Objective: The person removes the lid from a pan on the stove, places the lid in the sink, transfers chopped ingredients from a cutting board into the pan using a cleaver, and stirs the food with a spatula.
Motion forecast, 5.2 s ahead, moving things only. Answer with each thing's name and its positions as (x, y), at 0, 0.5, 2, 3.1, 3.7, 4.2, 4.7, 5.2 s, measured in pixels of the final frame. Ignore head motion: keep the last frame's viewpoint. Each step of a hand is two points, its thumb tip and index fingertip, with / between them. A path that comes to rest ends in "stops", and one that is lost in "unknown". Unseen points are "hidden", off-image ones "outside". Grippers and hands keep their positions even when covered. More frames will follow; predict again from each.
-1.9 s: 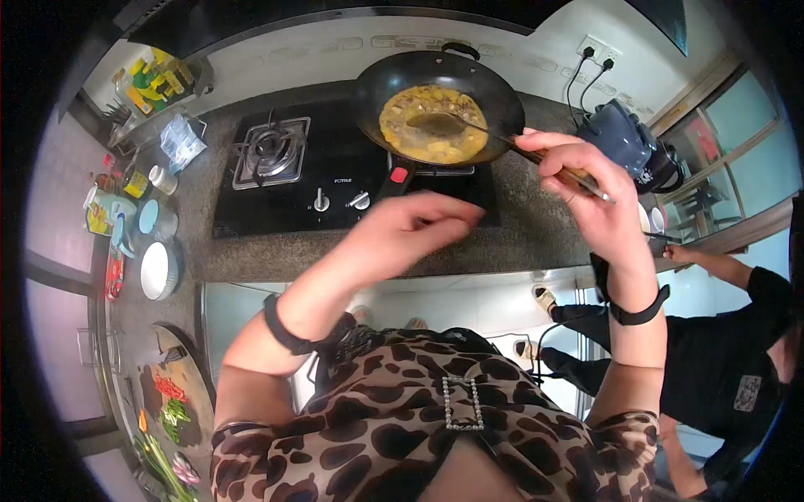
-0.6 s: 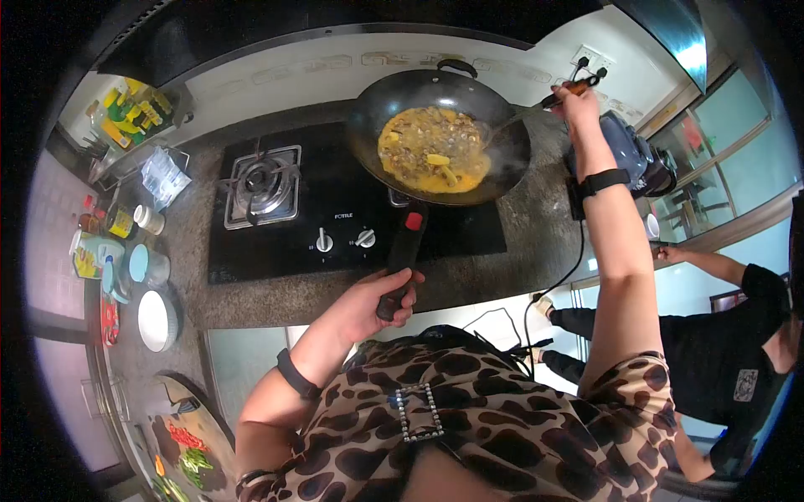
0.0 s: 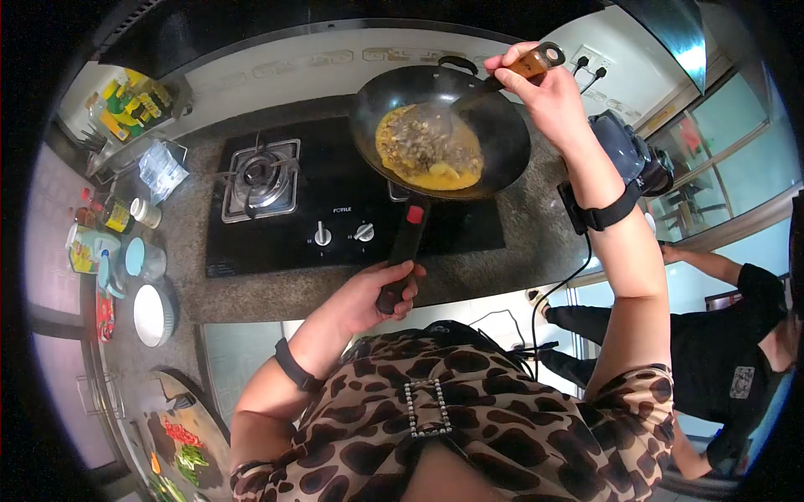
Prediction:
wooden-handled metal spatula: (475, 94) (446, 109) (519, 82) (510, 139) (464, 98) (446, 90) (460, 95) (534, 106)
right hand: (499, 71)/(506, 62) (462, 80)/(469, 69) (538, 58)/(542, 55) (543, 133)/(548, 123) (477, 70)/(487, 61) (457, 55)/(474, 50) (484, 67)/(502, 70) (537, 80)/(553, 75)

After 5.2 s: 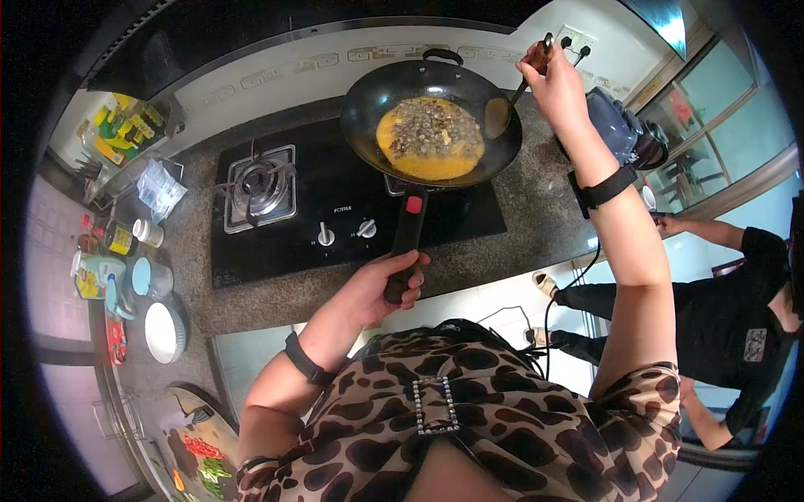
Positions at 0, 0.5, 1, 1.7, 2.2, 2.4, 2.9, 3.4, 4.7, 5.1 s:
wooden-handled metal spatula: (520, 88) (493, 93) (454, 107) (477, 121) (493, 154) (486, 163) (463, 186) (470, 206) stops
left hand: (411, 252)/(424, 262) (410, 253)/(425, 262) (410, 251)/(426, 261) (376, 240)/(408, 254) (380, 257)/(394, 261) (384, 259)/(398, 262) (411, 276)/(419, 278) (393, 323)/(404, 322) outside/(300, 501) outside
right hand: (520, 62)/(535, 56) (494, 73)/(503, 66) (472, 122)/(477, 120) (498, 139)/(507, 133) (528, 192)/(523, 187) (514, 202)/(505, 196) (470, 239)/(467, 233) (525, 230)/(516, 218) outside outside

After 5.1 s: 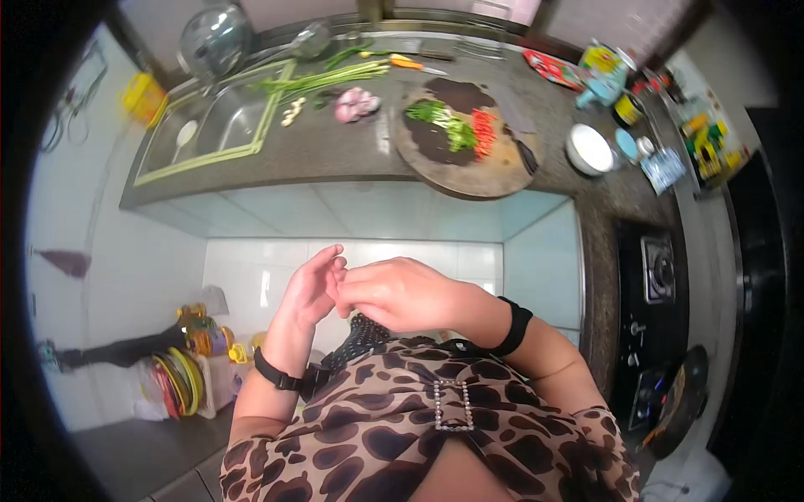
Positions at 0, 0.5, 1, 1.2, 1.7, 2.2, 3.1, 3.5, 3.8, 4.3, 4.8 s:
steel cleaver: (516, 123) (516, 123) (516, 123) (516, 123) (516, 123) (519, 123) (494, 139) (490, 152) (527, 166) (513, 179) (485, 170)
chopped red and green peppers: (474, 133) (474, 133) (474, 133) (474, 133) (474, 133) (474, 133) (474, 133) (474, 133) (477, 142) stops
left hand: (331, 249)/(339, 251) (200, 208)/(205, 207) (176, 149)/(181, 146) (178, 130)/(183, 129) (233, 90)/(237, 90) (364, 103)/(381, 106) (468, 135)/(465, 114) (465, 131)/(465, 111) (470, 127)/(469, 107) (485, 133)/(481, 114) (489, 134)/(485, 114)
right hand: (360, 308)/(354, 313) (217, 210)/(216, 209) (212, 135)/(211, 140) (216, 114)/(215, 119) (270, 106)/(274, 105) (516, 146)/(531, 142) (518, 161)/(518, 141) (517, 171)/(515, 151) (536, 175)/(535, 172) (520, 188)/(517, 188) (478, 174)/(475, 173)

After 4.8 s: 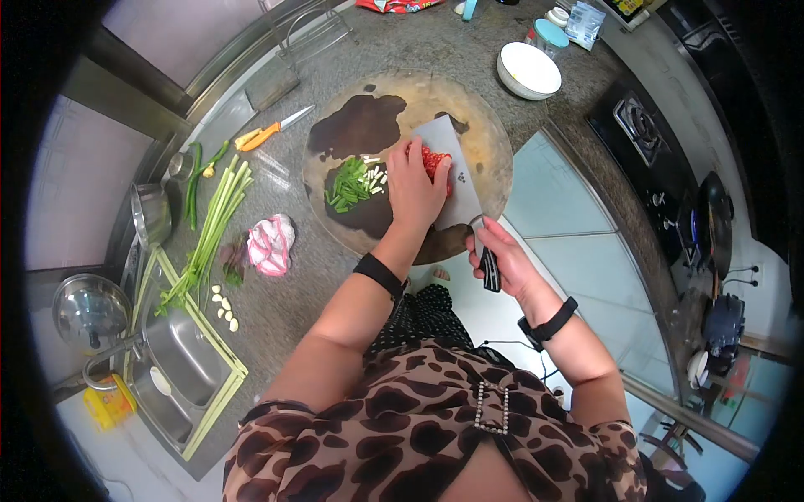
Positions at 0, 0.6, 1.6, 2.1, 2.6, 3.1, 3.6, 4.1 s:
steel cleaver: (455, 186) (439, 194) (726, 252) (749, 245) (751, 250) (759, 271) (700, 191) (457, 125)
chopped red and green peppers: (433, 167) (428, 160) (716, 210) (722, 226) (711, 216) stops
left hand: (446, 163)/(419, 140) (437, 156)/(414, 138) (737, 225)/(732, 202) (740, 216)/(739, 211) (736, 233)/(735, 232) (744, 193)/(746, 201) (646, 199)/(653, 212) (383, 157)/(379, 148)
right hand: (481, 229)/(474, 225) (452, 238)/(446, 237) (726, 280)/(721, 277) (744, 255)/(742, 255) (746, 263)/(744, 264) (753, 288)/(751, 288) (715, 238)/(707, 227) (501, 179)/(488, 152)

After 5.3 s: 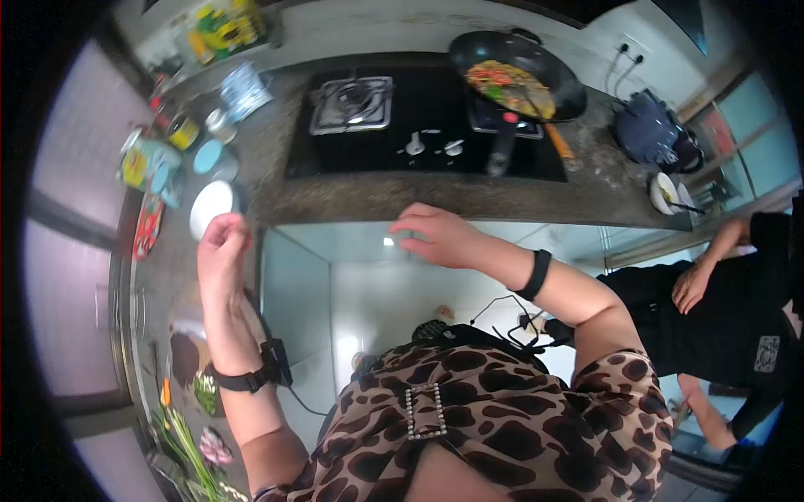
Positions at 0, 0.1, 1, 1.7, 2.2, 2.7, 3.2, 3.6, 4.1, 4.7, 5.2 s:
wooden-handled metal spatula: (548, 124) (548, 124) (562, 86) (549, 59) (596, 77) (560, 49) (527, 32) (556, 45) (574, 64) (582, 40) (570, 53)
left hand: (243, 223)/(242, 218) (313, 161)/(312, 155) (498, 40)/(499, 44) (488, 138)/(503, 156) (493, 142)/(505, 166) stops
right hand: (404, 245)/(395, 232) (477, 234)/(472, 228) (580, 109)/(580, 99) (561, 48)/(563, 45) (613, 47)/(621, 50) (577, 28)/(582, 28) (546, 8)/(554, 9) (570, 19)/(577, 22) (595, 48)/(597, 46) (604, 35)/(608, 32) (585, 29)/(589, 26)

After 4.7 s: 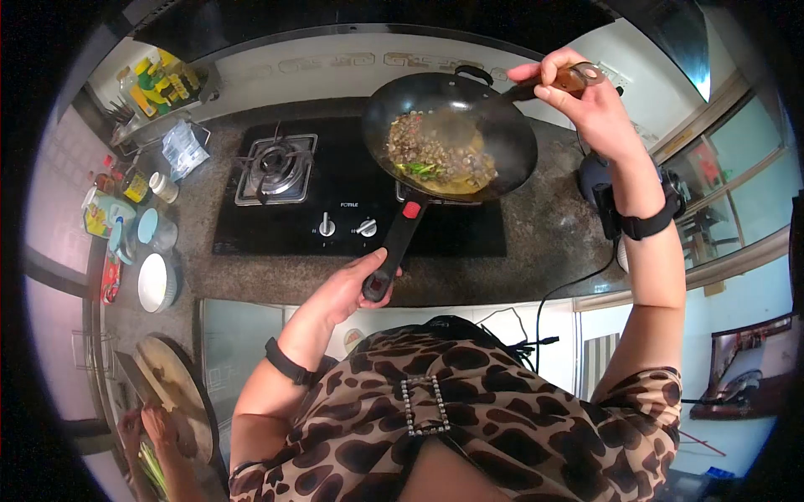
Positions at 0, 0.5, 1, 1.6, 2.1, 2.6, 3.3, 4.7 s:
wooden-handled metal spatula: (507, 95) (499, 111) (520, 120) (498, 84) (484, 118) (483, 133) (501, 130) (450, 100)
right hand: (538, 89)/(545, 83) (518, 76)/(523, 70) (540, 93)/(550, 90) (511, 73)/(516, 69) (511, 123)/(520, 122) (504, 145)/(513, 142) (539, 143)/(551, 146) (459, 67)/(467, 65)

